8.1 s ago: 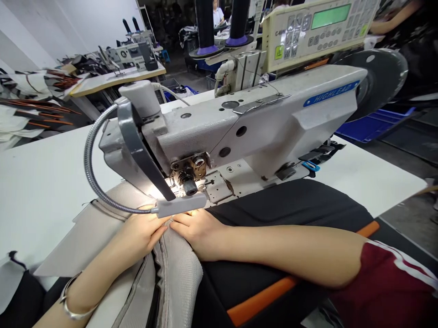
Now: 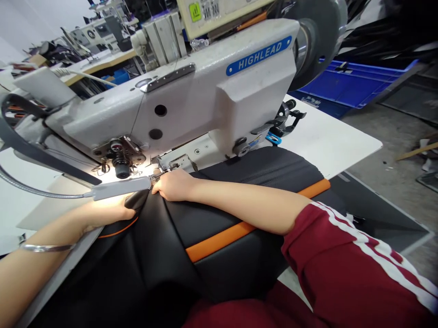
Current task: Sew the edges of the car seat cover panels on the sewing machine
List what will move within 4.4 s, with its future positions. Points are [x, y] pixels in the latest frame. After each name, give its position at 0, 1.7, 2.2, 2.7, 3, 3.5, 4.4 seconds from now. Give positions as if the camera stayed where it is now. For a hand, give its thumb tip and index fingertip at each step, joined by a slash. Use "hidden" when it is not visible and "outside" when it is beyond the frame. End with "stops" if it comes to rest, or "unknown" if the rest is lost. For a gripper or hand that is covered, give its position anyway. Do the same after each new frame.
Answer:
black car seat cover with orange stripe and grey backing: [178, 241] [198, 205] [195, 214] [134, 269] [135, 270] [139, 260] [158, 230]
right hand: [162, 190]/[153, 193] [157, 189]/[152, 186] [156, 198]/[155, 189] [151, 216]/[156, 202] [152, 217]/[156, 202] [153, 215]/[158, 202] [148, 217]/[153, 200]

